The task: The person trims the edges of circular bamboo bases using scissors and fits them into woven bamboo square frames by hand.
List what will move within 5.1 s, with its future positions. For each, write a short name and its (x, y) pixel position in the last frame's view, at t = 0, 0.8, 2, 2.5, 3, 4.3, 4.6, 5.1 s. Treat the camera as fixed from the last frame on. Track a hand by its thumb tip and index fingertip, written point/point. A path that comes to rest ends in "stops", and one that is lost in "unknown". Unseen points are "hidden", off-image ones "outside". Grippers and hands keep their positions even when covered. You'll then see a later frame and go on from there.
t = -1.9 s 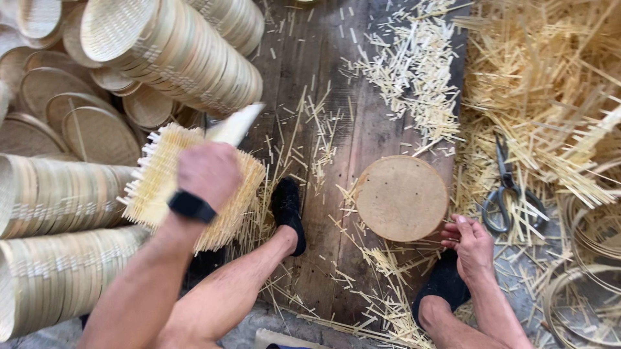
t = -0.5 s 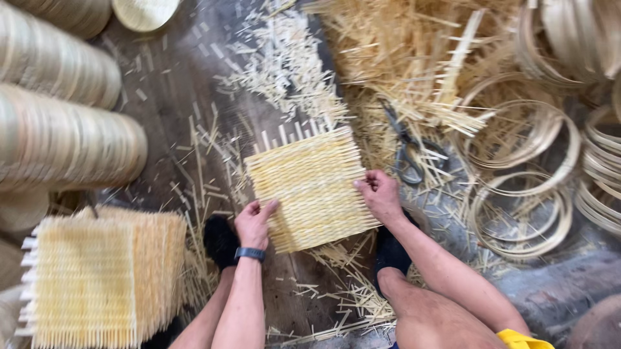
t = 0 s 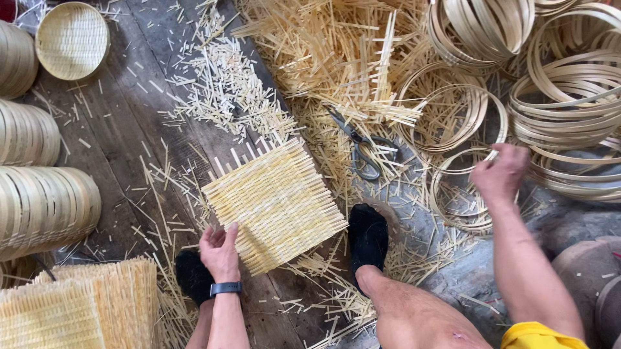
thin bamboo hoop: (459, 131) (488, 164) (262, 271) (261, 262) (255, 244) (275, 206) (276, 205) (276, 211)
left hand: (237, 226)/(212, 226) (211, 183)/(203, 170) (183, 218)/(201, 225) (192, 213)/(203, 231) (197, 211)/(211, 220) (247, 216)/(241, 214) stops
right hand: (488, 163)/(496, 149) (516, 98)/(512, 99) (311, 164)/(303, 183) (307, 167)/(294, 182) (305, 179)/(302, 175) (315, 175)/(318, 166) (314, 173)/(318, 163) (314, 179)/(317, 170)

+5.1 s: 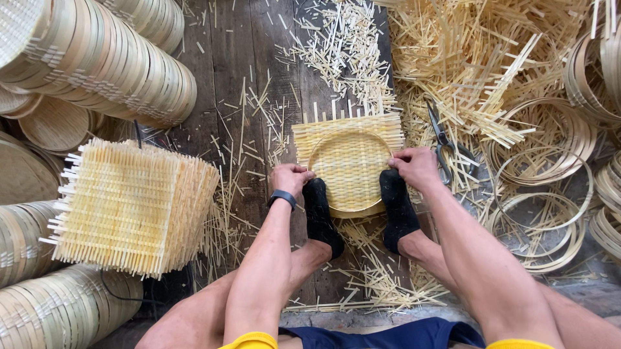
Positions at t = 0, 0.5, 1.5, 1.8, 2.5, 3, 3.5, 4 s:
square woven bamboo mat: (350, 164) (360, 164) (348, 173) (349, 176) (347, 182) (347, 183) (352, 162) (335, 146)
left hand: (313, 172)/(305, 171) (344, 129)/(342, 127) (343, 119)/(336, 133) (343, 117)/(336, 131) (305, 159)/(302, 164) (305, 158)/(308, 162) (356, 142)/(345, 125) (346, 216)/(336, 194)
right hand: (389, 161)/(393, 155) (336, 197)/(327, 172) (367, 116)/(372, 139) (366, 120)/(372, 146) (308, 145)/(322, 138) (308, 139)/(329, 143) (514, 157)/(529, 140) (447, 182)/(450, 182)

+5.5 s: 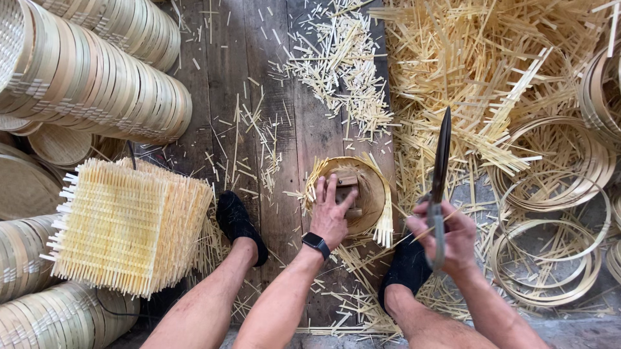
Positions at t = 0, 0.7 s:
large metal scissors: (436, 194) (425, 217)
left hand: (333, 218)/(355, 188) (373, 214)/(333, 178)
right hand: (410, 219)/(415, 215) (420, 227)/(443, 217)

